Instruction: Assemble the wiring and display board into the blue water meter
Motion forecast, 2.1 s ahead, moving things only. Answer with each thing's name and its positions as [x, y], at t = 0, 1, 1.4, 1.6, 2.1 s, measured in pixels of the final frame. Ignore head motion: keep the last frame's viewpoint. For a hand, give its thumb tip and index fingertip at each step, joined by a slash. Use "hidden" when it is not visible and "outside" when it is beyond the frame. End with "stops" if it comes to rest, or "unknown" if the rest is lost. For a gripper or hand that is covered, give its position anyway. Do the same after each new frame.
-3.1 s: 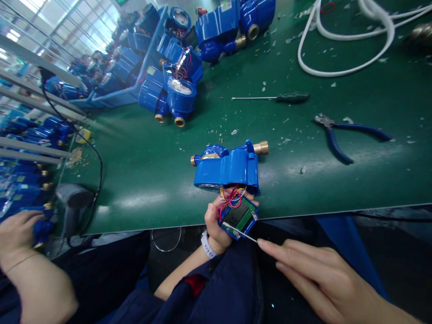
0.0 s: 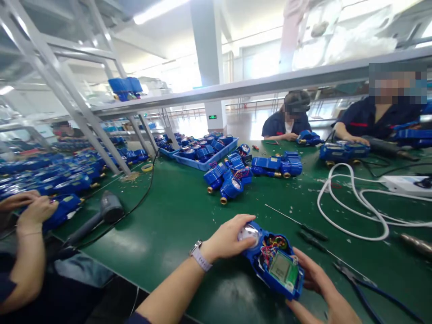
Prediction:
blue water meter with open wiring compartment: [265, 252] [256, 230] stops
LCD display board in blue casing: hidden [270, 216] [267, 215] [265, 214] [267, 197]
left hand: [255, 241]/[256, 218] [252, 230]/[247, 216] stops

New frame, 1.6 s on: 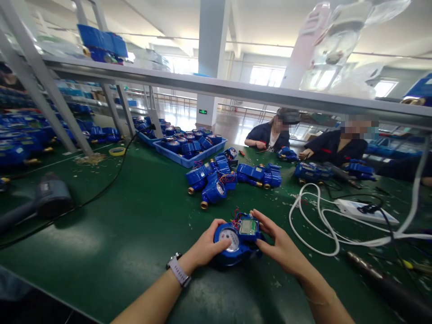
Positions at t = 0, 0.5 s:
LCD display board in blue casing: [248, 228] [252, 209]
right hand: [255, 237]/[252, 210] [255, 204]/[250, 200]

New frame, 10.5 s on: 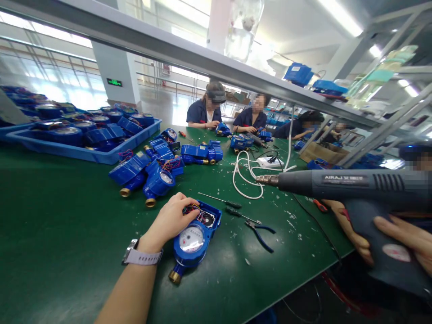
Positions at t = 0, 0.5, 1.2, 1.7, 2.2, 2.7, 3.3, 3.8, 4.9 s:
blue water meter with open wiring compartment: [196, 237] [197, 235] [202, 237] [204, 237] [202, 238] [204, 239] [204, 237] [207, 238] [207, 240]
dark gray heat gun: [371, 202] [328, 233] [286, 192] stops
left hand: [198, 209]/[199, 206] [200, 209]/[199, 213] [204, 209]/[202, 217] [204, 213]/[203, 220] [208, 221]/[208, 219] [204, 222]/[204, 226] [184, 192]/[180, 197] [207, 219]/[217, 194] [210, 220]/[222, 203]
right hand: [366, 214]/[358, 217] [325, 227]/[315, 238] [248, 227]/[249, 206] [218, 238]/[218, 218] [214, 242]/[217, 217] [215, 242]/[218, 219] [217, 243]/[219, 217] stops

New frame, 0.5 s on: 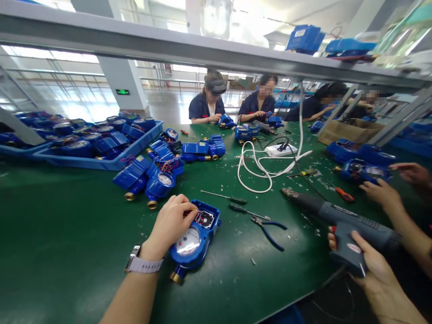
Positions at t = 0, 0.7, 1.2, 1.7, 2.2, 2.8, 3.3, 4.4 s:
blue water meter with open wiring compartment: [195, 236] [199, 238] [200, 238] [199, 239] [200, 240] [200, 238] [202, 239] [203, 241]
dark gray heat gun: [351, 229] [287, 186] stops
left hand: [197, 209]/[197, 213] [200, 209]/[199, 217] [200, 213]/[199, 220] [205, 221]/[206, 219] [200, 222]/[200, 227] [172, 194]/[169, 200] [204, 219]/[213, 192] [206, 220]/[220, 201]
right hand: [347, 222]/[334, 235] [248, 226]/[249, 203] [216, 238]/[216, 217] [213, 243]/[216, 217] [214, 243]/[216, 219] [216, 243]/[217, 216] stops

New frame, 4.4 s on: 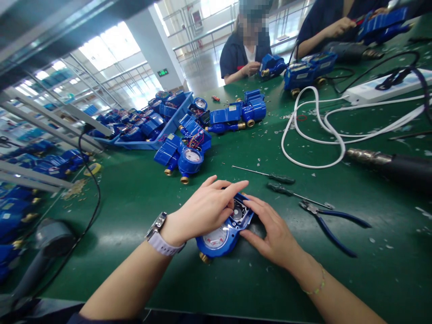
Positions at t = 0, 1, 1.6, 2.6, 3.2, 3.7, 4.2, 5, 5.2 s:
blue water meter with open wiring compartment: [223, 228] [221, 224] [216, 228] [212, 230] stops
left hand: [229, 205]/[247, 184] [215, 201]/[215, 203] [214, 201]/[222, 192] [207, 200]/[208, 211] [208, 201]/[209, 206] [207, 201]/[211, 201] [203, 198]/[205, 197] [214, 204]/[216, 207] [214, 204]/[217, 206]
right hand: [242, 229]/[243, 202] [239, 220]/[238, 202] [226, 208]/[223, 213] [212, 201]/[211, 205] [210, 203]/[213, 208] [211, 200]/[214, 202] [215, 206]/[214, 210] [216, 203]/[215, 202] [215, 201]/[213, 206]

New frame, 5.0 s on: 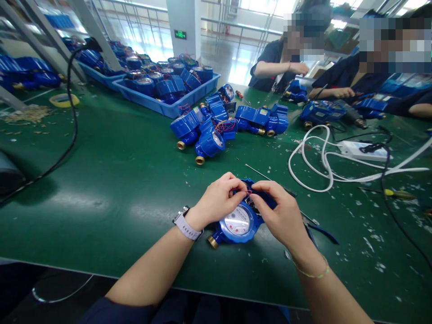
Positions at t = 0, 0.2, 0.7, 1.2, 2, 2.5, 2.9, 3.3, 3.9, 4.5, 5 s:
right hand: [255, 193]/[252, 192] [253, 191]/[249, 195] [249, 192]/[248, 191] [251, 190]/[249, 194] [247, 190]/[245, 193] [249, 190]/[246, 195] [262, 184]/[259, 192] [252, 199]/[249, 203] [251, 197]/[247, 202] [251, 194]/[245, 199] [256, 198]/[250, 199]

